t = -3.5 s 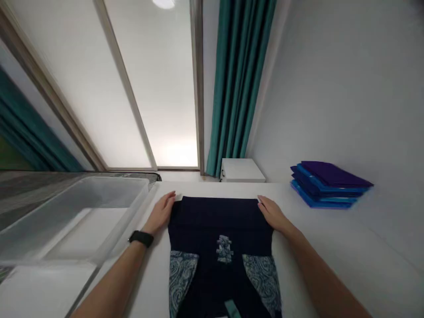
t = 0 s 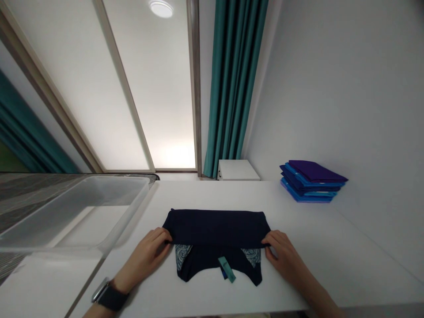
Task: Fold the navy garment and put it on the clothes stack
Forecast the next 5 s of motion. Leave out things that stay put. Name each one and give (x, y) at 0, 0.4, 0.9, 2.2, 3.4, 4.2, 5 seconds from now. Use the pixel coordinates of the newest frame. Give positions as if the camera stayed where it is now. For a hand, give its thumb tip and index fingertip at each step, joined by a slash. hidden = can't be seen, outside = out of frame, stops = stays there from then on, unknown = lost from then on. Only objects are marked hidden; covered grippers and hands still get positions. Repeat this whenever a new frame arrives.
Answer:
navy garment with patterned panels: (218, 238) (218, 240) (219, 241) (215, 227) stops
left hand: (170, 242)/(172, 244) (169, 244)/(173, 242) (179, 249)/(180, 240) (214, 231)/(214, 213) (181, 212)/(183, 201) (176, 205)/(178, 202) (176, 204)/(178, 202)
right hand: (270, 245)/(263, 245) (272, 246)/(267, 244) (272, 246)/(266, 244) (230, 220)/(234, 207) (236, 209)/(239, 198) (249, 204)/(246, 199) (248, 202)/(243, 197)

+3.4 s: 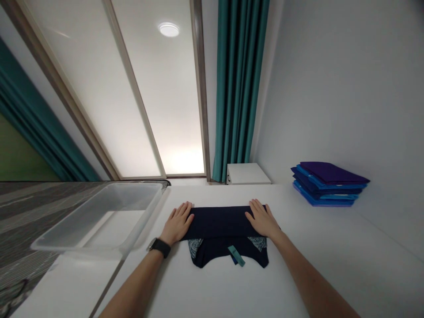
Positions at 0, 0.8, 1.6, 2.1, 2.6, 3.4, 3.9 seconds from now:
left hand: (192, 216)/(194, 205) (187, 209)/(188, 206) (187, 208)/(189, 206) (208, 223)/(211, 209) (213, 227)/(216, 215) (203, 224)/(209, 222) (194, 211)/(194, 211)
right hand: (246, 213)/(249, 202) (260, 208)/(256, 202) (258, 205)/(253, 201) (237, 219)/(238, 206) (239, 217)/(238, 207) (251, 215)/(244, 209) (256, 212)/(254, 210)

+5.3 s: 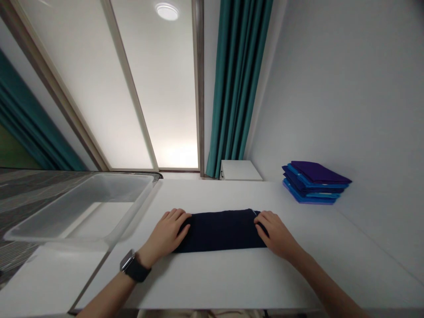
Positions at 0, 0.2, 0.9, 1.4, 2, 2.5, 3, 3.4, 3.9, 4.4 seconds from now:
left hand: (188, 225)/(192, 219) (200, 215)/(198, 213) (194, 213)/(187, 217) (212, 222)/(214, 208) (220, 226)/(219, 212) (192, 222)/(192, 207) (185, 220)/(187, 210) (184, 217)/(186, 213) (192, 209)/(190, 216) (183, 213)/(185, 215)
right hand: (258, 225)/(255, 226) (242, 212)/(239, 209) (243, 213)/(247, 218) (228, 218)/(226, 207) (228, 218)/(227, 207) (233, 216)/(233, 206) (247, 212)/(247, 212) (247, 212)/(248, 216) (243, 214)/(244, 217) (250, 211)/(247, 213)

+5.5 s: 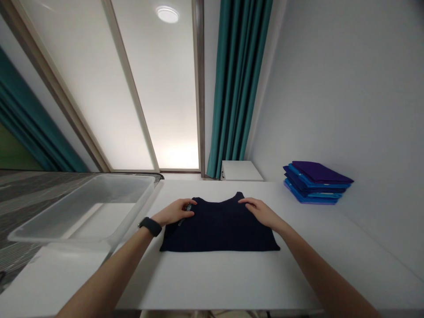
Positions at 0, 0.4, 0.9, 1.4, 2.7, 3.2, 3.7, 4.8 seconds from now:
left hand: (195, 212)/(197, 205) (186, 222)/(194, 213) (189, 215)/(189, 211) (191, 209)/(191, 213) (191, 207)/(190, 214) (192, 207)/(191, 213) (189, 205)/(190, 208) (215, 223)/(217, 210)
right hand: (246, 204)/(238, 203) (257, 226)/(248, 215) (254, 217)/(250, 213) (244, 208)/(242, 212) (258, 198)/(254, 203) (240, 206)/(240, 211) (241, 206)/(239, 208) (231, 220)/(233, 207)

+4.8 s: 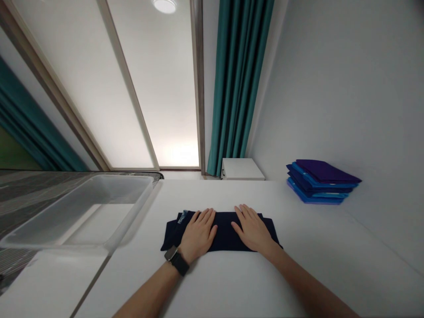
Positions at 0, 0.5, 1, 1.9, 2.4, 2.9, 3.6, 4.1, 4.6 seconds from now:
navy garment with patterned panels: (223, 231) (223, 231) (223, 231) (223, 231) (223, 231) (217, 226) (216, 226) (221, 228) (234, 235)
left hand: (216, 226)/(218, 212) (203, 231)/(202, 212) (201, 232)/(203, 213) (213, 235)/(215, 215) (199, 235)/(202, 214) (199, 238)/(201, 218) (188, 230)/(192, 220) (197, 261)/(205, 242) (213, 273)/(223, 259)
right hand: (233, 222)/(235, 208) (233, 224)/(235, 209) (233, 224)/(232, 209) (228, 229)/(233, 211) (234, 231)/(237, 212) (235, 223)/(232, 205) (243, 219)/(241, 211) (232, 201)/(231, 197) (228, 214)/(229, 203)

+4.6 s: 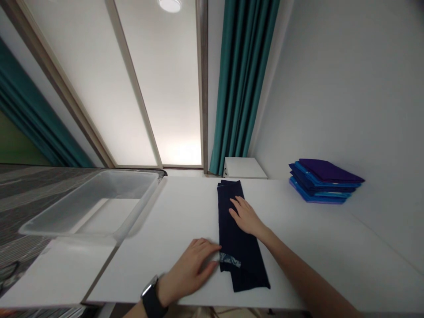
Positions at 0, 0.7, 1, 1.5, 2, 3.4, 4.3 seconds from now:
left hand: (216, 263)/(225, 251) (216, 253)/(223, 250) (215, 216)/(219, 217) (216, 209)/(220, 206) (215, 207)/(220, 206) (217, 188)/(219, 187) (216, 188)/(219, 189)
right hand: (230, 209)/(231, 200) (230, 232)/(229, 215) (229, 219)/(226, 206) (226, 206)/(222, 196) (220, 185)/(218, 185) stops

